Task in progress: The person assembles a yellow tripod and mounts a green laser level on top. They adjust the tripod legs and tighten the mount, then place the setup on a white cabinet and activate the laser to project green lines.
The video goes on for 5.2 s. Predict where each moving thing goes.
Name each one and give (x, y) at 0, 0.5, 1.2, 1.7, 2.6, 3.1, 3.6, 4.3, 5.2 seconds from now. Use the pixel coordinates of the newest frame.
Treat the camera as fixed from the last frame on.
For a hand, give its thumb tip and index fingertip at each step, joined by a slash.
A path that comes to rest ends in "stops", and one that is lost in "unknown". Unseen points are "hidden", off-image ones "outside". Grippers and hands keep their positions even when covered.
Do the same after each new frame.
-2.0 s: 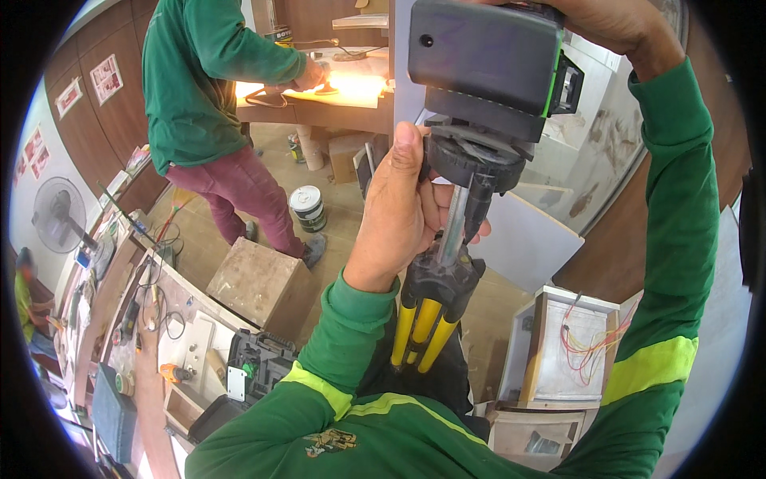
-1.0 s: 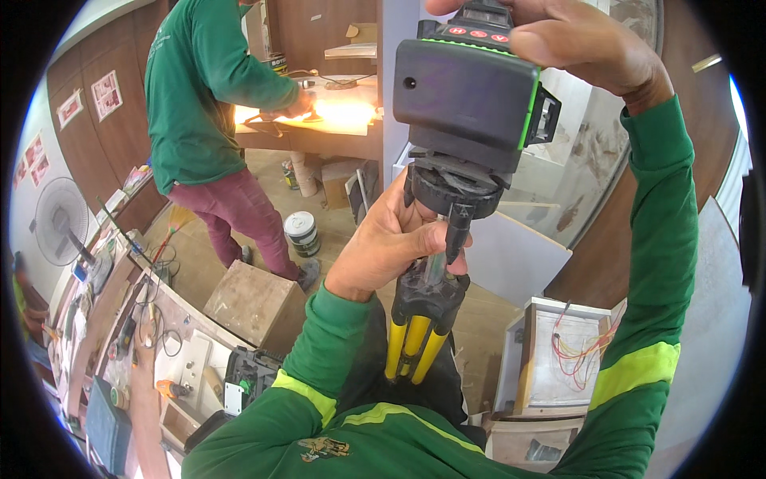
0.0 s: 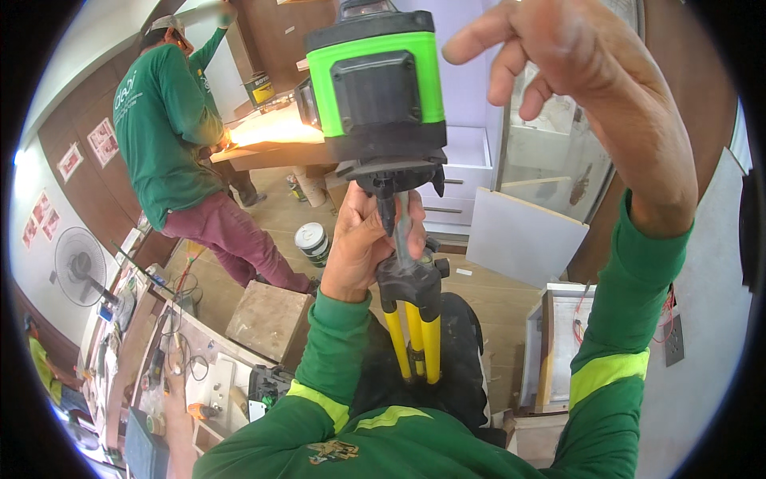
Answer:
green and black laser level: (377, 86) (353, 89) (320, 108) (269, 119) hidden hidden hidden hidden hidden
yellow and black tripod: (410, 293) (400, 285) (385, 254) (372, 244) (405, 196) (463, 192) (462, 175) (450, 155) (449, 105)
left hand: (390, 206)/(399, 165) (360, 194)/(385, 177) (351, 153)/(350, 134) (344, 170)/(358, 175) (387, 101)/(384, 120) (416, 248)/(417, 246) (423, 237)/(421, 245) (471, 137)/(435, 116) (456, 63)/(438, 57)
right hand: outside/(484, 19) (441, 208)/(432, 187) (394, 291)/(407, 276) (377, 268)/(392, 257) (410, 227)/(423, 209) (461, 217)/(474, 218) (468, 205)/(483, 203) (460, 184)/(483, 165) (465, 249)/(478, 250)

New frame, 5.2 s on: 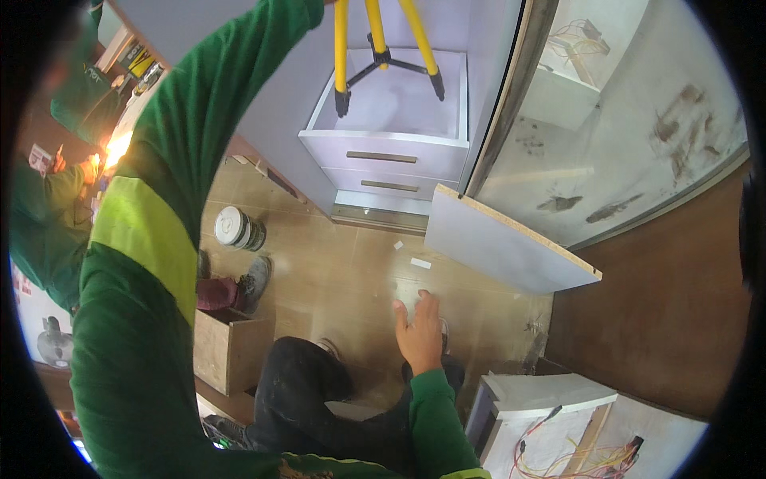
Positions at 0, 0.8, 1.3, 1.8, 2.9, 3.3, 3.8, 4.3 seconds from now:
yellow and black tripod: (378, 30) (387, 48) (385, 50) (387, 45) (387, 45) (387, 45) (387, 45) (393, 65)
left hand: outside (407, 14)/(373, 4) (401, 25)/(364, 10) (356, 173)/(337, 142) (417, 132)/(405, 114) (416, 129)/(406, 108) (411, 134)/(404, 114) (410, 101)/(392, 102)
right hand: (397, 305)/(421, 293) (412, 299)/(436, 293) (409, 312)/(431, 307) (420, 353)/(437, 340) (448, 403)/(463, 402) (410, 463)/(423, 466) (450, 432)/(460, 430) (427, 342)/(445, 342)

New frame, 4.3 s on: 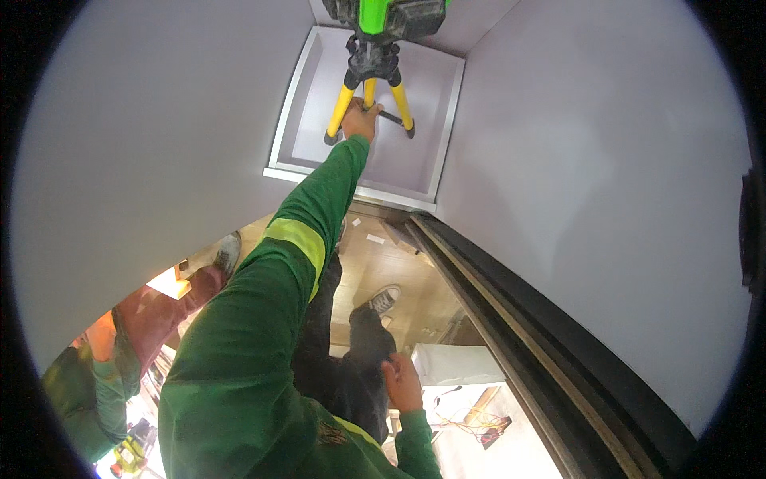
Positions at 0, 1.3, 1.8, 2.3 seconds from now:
green and black laser level: (385, 14) outside outside (401, 5)
left hand: (383, 108)/(362, 104) (361, 173)/(342, 149) (337, 32)/outside (401, 8)/outside
right hand: (385, 365)/(395, 357) (416, 381)/(425, 373) (421, 359)/(428, 352) (426, 352)/(432, 346)

